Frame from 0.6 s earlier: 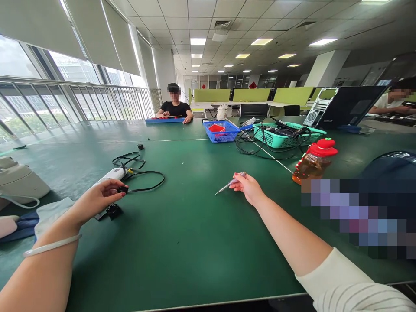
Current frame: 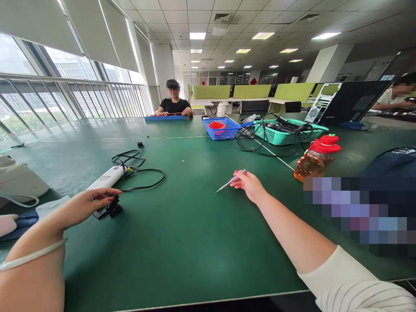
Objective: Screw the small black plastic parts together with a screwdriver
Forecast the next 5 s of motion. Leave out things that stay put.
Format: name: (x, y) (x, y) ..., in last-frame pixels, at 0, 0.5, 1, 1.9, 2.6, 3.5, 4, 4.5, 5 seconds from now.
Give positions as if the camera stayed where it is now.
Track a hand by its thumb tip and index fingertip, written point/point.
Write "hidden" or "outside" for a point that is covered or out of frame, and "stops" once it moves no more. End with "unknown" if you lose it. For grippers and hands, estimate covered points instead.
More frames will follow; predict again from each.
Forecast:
black plastic housing: (114, 209) (114, 209) (115, 210) (118, 206) stops
left hand: (118, 199)/(119, 195) (115, 203)/(117, 199) (115, 204)/(118, 200) (120, 201)/(121, 195) (118, 200)/(118, 194) (123, 190)/(112, 203) (127, 190)/(118, 203) (127, 192)/(123, 197) (125, 199)/(126, 198)

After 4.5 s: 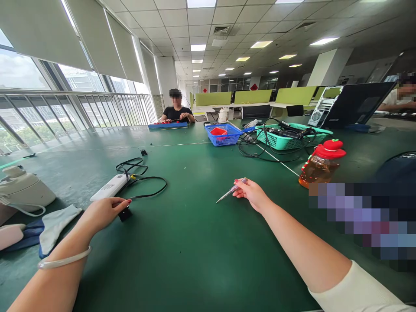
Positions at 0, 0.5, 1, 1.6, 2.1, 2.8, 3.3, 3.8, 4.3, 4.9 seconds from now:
small silver screwdriver: (231, 191) (231, 191) (231, 191) (232, 190) (232, 190) (227, 202) (224, 205) (219, 216) (216, 219) (228, 193)
black plastic housing: (125, 214) (123, 214) (124, 215) (126, 208) (129, 213) (201, 202) (205, 195) stops
left hand: (130, 200)/(126, 205) (128, 208)/(128, 206) (112, 213)/(111, 206) (130, 206)/(126, 200) (135, 211)/(127, 211) (197, 203)/(203, 203) (207, 199)/(209, 185) (208, 201)/(208, 193) stops
right hand: (232, 180)/(234, 183) (232, 180)/(235, 183) (232, 181)/(235, 183) (233, 181)/(235, 183) (233, 181)/(235, 183) (218, 202)/(221, 206) (217, 202)/(221, 208) (213, 215)/(217, 221) (212, 218)/(217, 223) (225, 182)/(227, 195)

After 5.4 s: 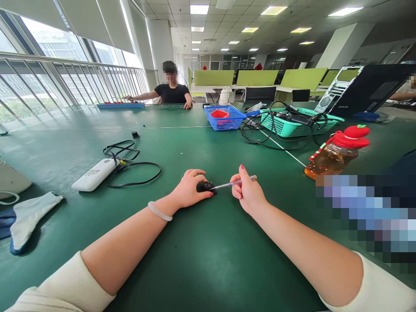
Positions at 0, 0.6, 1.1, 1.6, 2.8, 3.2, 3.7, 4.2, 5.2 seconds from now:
small silver screwdriver: (234, 183) (227, 203) (225, 207) (237, 185) (234, 188) (233, 186) (251, 177) stops
black plastic housing: (206, 187) (206, 186) (206, 186) (205, 188) (205, 188) (206, 185) (206, 187) (178, 196) (109, 218)
small black plastic insert: hidden hidden hidden (224, 186) (224, 186) (224, 186) (224, 186) (221, 186) (137, 197)
left hand: (212, 195)/(208, 187) (211, 193)/(208, 185) (210, 193)/(209, 184) (211, 196)/(211, 183) (212, 198)/(209, 185) (211, 189)/(212, 177) (197, 183)/(204, 181) (223, 198)/(221, 178) (116, 220)/(125, 203)
right hand: (240, 162)/(233, 182) (218, 200)/(228, 209) (217, 205)/(223, 212) (230, 177)/(232, 193) (224, 180)/(228, 199) (230, 172)/(226, 190) (256, 157)/(248, 179) (254, 158)/(246, 179) (255, 158)/(246, 176)

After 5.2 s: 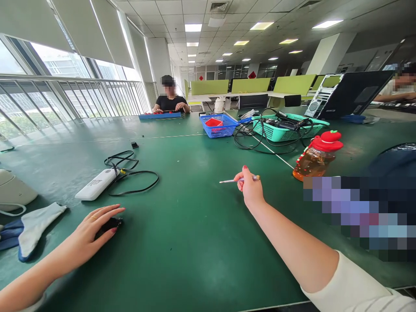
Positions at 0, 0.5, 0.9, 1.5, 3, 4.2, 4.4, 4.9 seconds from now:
small silver screwdriver: (240, 180) (239, 181) (238, 181) (239, 181) (236, 182) (235, 182) (233, 183) (225, 183)
black plastic housing: (110, 225) (106, 225) (105, 224) (106, 224) (109, 220) (107, 220) (120, 213) (207, 190)
small black plastic insert: (136, 203) (102, 209) hidden hidden hidden hidden hidden hidden
left hand: (117, 227)/(125, 210) (104, 211)/(107, 203) (95, 216)/(103, 213) (95, 221)/(110, 215) (108, 223)/(121, 207) (103, 221)/(113, 211) (121, 216)/(128, 207) (208, 194)/(209, 185)
right hand: (243, 164)/(236, 181) (240, 165)/(234, 183) (239, 166)/(234, 183) (240, 166)/(235, 182) (236, 167)/(232, 184) (232, 169)/(229, 186) (230, 170)/(228, 187) (220, 182)/(217, 185)

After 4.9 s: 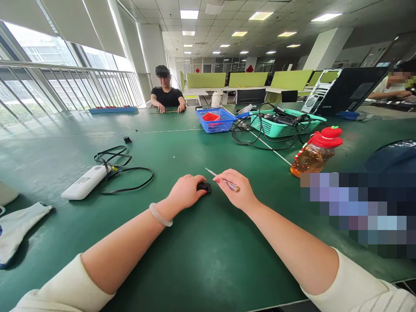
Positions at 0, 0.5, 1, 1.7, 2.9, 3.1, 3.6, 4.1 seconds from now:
small silver screwdriver: (223, 180) (220, 204) (216, 208) (227, 183) (220, 202) (225, 190) (228, 179) (227, 181)
right hand: (218, 180)/(214, 183) (211, 203)/(214, 209) (205, 209)/(215, 212) (226, 168)/(223, 185) (211, 201)/(219, 208) (216, 185)/(218, 196) (226, 168)/(225, 182) (226, 168)/(224, 183)

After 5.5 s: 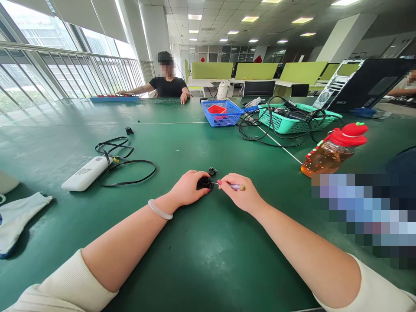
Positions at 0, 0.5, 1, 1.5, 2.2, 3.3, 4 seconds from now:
small silver screwdriver: (228, 185) (233, 185) (228, 196) (235, 181) (236, 171) (240, 171) (236, 171)
black plastic housing: (205, 183) (206, 184) (206, 183) (207, 185) (208, 184) (204, 185) (143, 220)
left hand: (208, 190)/(210, 178) (208, 190)/(211, 177) (208, 190)/(210, 176) (210, 191)/(212, 178) (194, 177)/(200, 167) (211, 190)/(212, 177) (149, 222)/(154, 216)
right hand: (218, 181)/(221, 191) (224, 176)/(226, 191) (216, 195)/(220, 205) (227, 172)/(224, 187) (228, 169)/(229, 172) (238, 163)/(233, 169) (236, 165)/(231, 170)

